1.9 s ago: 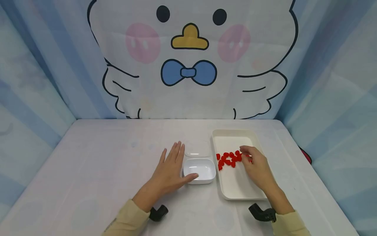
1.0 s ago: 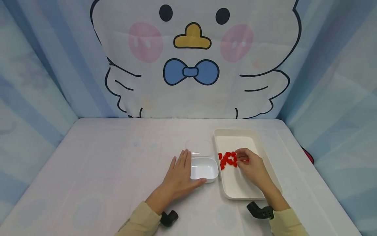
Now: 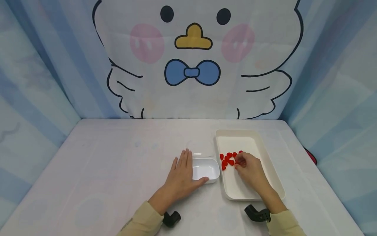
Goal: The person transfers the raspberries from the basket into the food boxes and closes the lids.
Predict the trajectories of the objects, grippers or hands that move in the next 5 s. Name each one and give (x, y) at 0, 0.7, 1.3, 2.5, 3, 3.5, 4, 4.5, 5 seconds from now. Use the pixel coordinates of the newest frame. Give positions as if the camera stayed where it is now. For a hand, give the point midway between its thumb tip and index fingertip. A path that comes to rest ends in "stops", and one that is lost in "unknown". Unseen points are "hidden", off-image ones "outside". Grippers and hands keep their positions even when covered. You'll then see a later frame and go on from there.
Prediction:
red raspberry: (236, 165) (236, 163) (228, 158) (210, 163) (207, 166) (204, 172) stops
right hand: (236, 162) (236, 161) (228, 156) (210, 162) (206, 166) (208, 163) (227, 152) (245, 147) (251, 150)

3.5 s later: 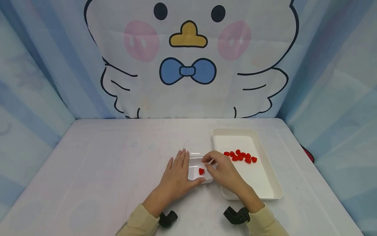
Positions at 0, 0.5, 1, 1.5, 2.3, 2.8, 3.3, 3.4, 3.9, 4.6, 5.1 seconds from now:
red raspberry: (254, 159) (254, 159) (254, 159) (254, 159) (254, 159) (253, 159) (251, 157) (251, 157) (248, 155) (239, 153) (235, 153)
right hand: (205, 163) (224, 151) (242, 146) (248, 149) (248, 154) (249, 157) (249, 156) (249, 156) (247, 153) (241, 149) (236, 149)

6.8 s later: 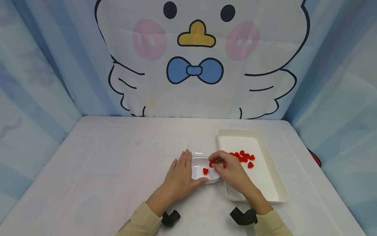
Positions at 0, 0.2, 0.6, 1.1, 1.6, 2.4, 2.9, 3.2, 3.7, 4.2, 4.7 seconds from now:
right hand: (211, 162) (209, 164) (207, 167) (209, 165) (221, 155) (239, 147) (245, 146) (249, 145) (254, 145) (255, 148) (254, 151)

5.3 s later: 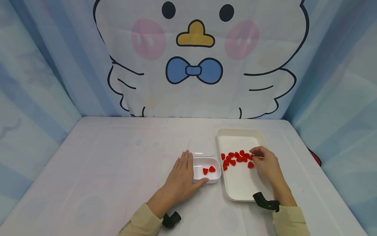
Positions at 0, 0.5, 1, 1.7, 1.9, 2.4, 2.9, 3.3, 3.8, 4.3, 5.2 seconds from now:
red raspberry: (252, 157) (252, 157) (252, 158) (252, 158) (251, 156) (251, 154) (250, 151) (246, 149) (241, 149) (234, 151) (220, 156)
right hand: (252, 153) (252, 154) (253, 155) (252, 154) (252, 153) (253, 151) (252, 148) (247, 146) (242, 146) (236, 148) (222, 154)

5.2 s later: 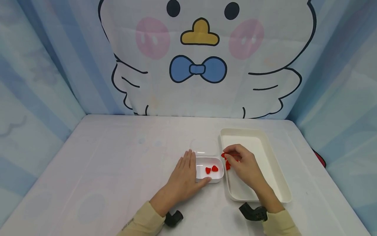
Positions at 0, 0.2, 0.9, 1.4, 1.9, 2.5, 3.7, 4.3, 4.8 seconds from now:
red raspberry: (223, 155) (222, 156) (212, 162) (209, 166) (211, 170) stops
right hand: (226, 153) (224, 154) (213, 161) (210, 164) (211, 163) (226, 153) (251, 146) (256, 148) (254, 157)

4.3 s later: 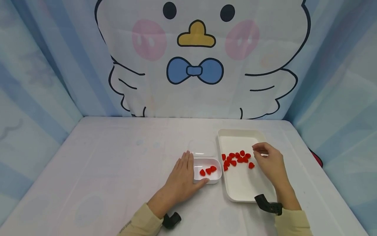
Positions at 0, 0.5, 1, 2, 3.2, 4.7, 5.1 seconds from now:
red raspberry: (251, 165) (251, 165) (251, 165) (253, 159) (240, 154) (208, 160) (204, 160)
right hand: (254, 148) (251, 158) (250, 163) (251, 156) (240, 152) (208, 159) (204, 161)

